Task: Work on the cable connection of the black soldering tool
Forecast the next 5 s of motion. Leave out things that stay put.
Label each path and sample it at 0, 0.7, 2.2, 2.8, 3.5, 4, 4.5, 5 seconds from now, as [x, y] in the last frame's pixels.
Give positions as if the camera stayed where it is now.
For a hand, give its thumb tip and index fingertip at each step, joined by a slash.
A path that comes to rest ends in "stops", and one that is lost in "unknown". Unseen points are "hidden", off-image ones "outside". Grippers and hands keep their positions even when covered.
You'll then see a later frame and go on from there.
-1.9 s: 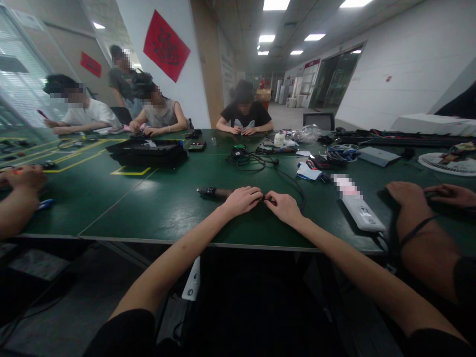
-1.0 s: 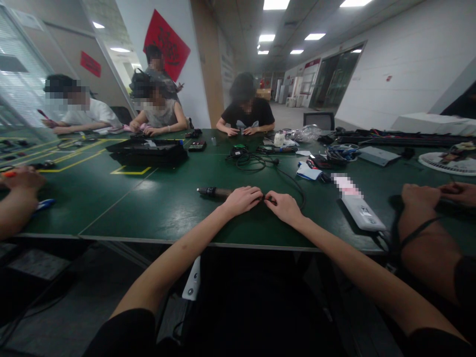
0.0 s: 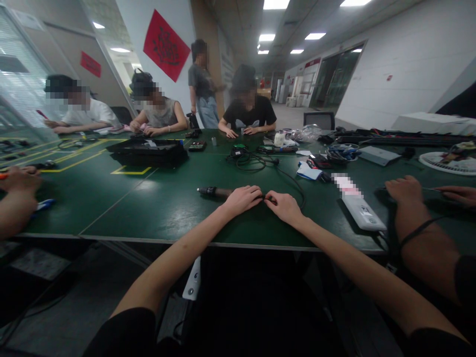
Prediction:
black corded soldering tool: [228, 193] [228, 194] [119, 201] [181, 186] [238, 187] [236, 187] [229, 195] [228, 194]
left hand: [261, 200]/[261, 196] [261, 200]/[262, 198] [172, 183]/[168, 185] [236, 190]/[234, 192] [267, 202]/[266, 201] [253, 199]/[254, 189] [255, 203]/[256, 194] [258, 202]/[259, 198]

